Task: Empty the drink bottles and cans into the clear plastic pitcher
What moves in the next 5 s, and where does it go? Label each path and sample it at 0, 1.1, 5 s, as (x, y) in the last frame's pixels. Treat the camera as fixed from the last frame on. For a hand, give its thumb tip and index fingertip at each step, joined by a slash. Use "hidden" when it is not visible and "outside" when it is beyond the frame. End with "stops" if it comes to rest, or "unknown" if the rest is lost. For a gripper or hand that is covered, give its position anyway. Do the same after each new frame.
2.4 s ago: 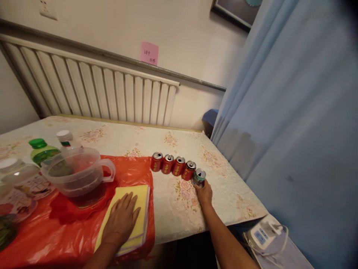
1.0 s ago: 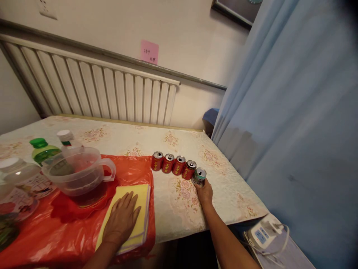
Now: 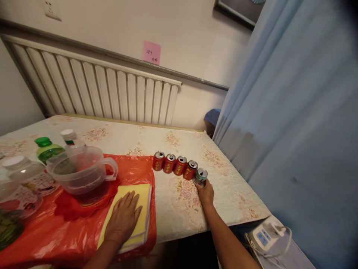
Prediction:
green drink can: (200, 177) (200, 178) (189, 193)
green tea bottle: (8, 229) (8, 229) outside
left hand: (139, 207)/(139, 196) (139, 207)/(138, 196) (62, 257)/(55, 237)

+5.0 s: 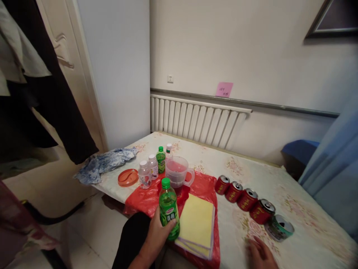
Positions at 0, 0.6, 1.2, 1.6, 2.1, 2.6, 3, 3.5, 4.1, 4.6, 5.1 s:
green tea bottle: (169, 213) (195, 240) (197, 252) (197, 250) (195, 252) (196, 253) (196, 254) stops
green bottle cap: (166, 182) (202, 205) (209, 213) (209, 213) (208, 213) (209, 215) stops
left hand: (173, 218)/(167, 204) (199, 255)/(195, 227) outside/(201, 242) outside/(201, 241) outside/(201, 242) outside/(201, 243) outside/(201, 244) outside/(201, 244) stops

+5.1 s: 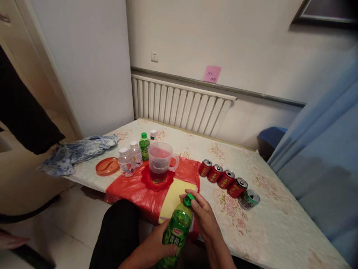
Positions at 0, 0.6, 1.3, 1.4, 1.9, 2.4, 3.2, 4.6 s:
green tea bottle: (177, 233) (177, 233) (176, 233) (176, 233) (176, 234) (176, 234) (176, 234) (168, 233)
left hand: (177, 250)/(181, 223) (177, 251)/(182, 223) (178, 251)/(182, 224) (178, 251)/(182, 224) (178, 251)/(182, 223) (176, 252)/(182, 223) (176, 252)/(182, 223) (169, 248)/(173, 221)

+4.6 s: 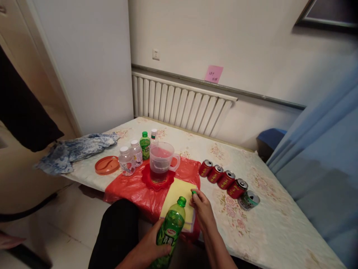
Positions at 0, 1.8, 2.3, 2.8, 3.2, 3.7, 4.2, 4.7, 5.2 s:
green tea bottle: (169, 234) (184, 194) (175, 191) (174, 195) (174, 195) (171, 195) stops
left hand: (171, 249)/(174, 222) (180, 203)/(188, 187) (171, 200)/(182, 186) (169, 204)/(179, 190) (168, 204)/(178, 190) (166, 204)/(177, 189) (166, 205)/(177, 191) stops

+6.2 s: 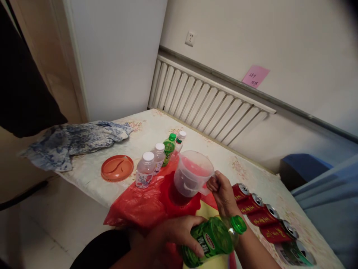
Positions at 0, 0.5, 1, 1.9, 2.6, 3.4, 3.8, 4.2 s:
green tea bottle: (210, 241) (210, 220) (194, 190) stops
clear plastic pitcher: (192, 175) (229, 171) (252, 189) (251, 201) (252, 201) (255, 202) stops
left hand: (202, 264)/(213, 232) (202, 242)/(212, 211) (191, 204)/(194, 185) (188, 204)/(193, 186) stops
right hand: (216, 172)/(218, 185) (263, 165)/(271, 180) (290, 173)/(302, 194) (275, 171)/(290, 190) (269, 168)/(283, 185) stops

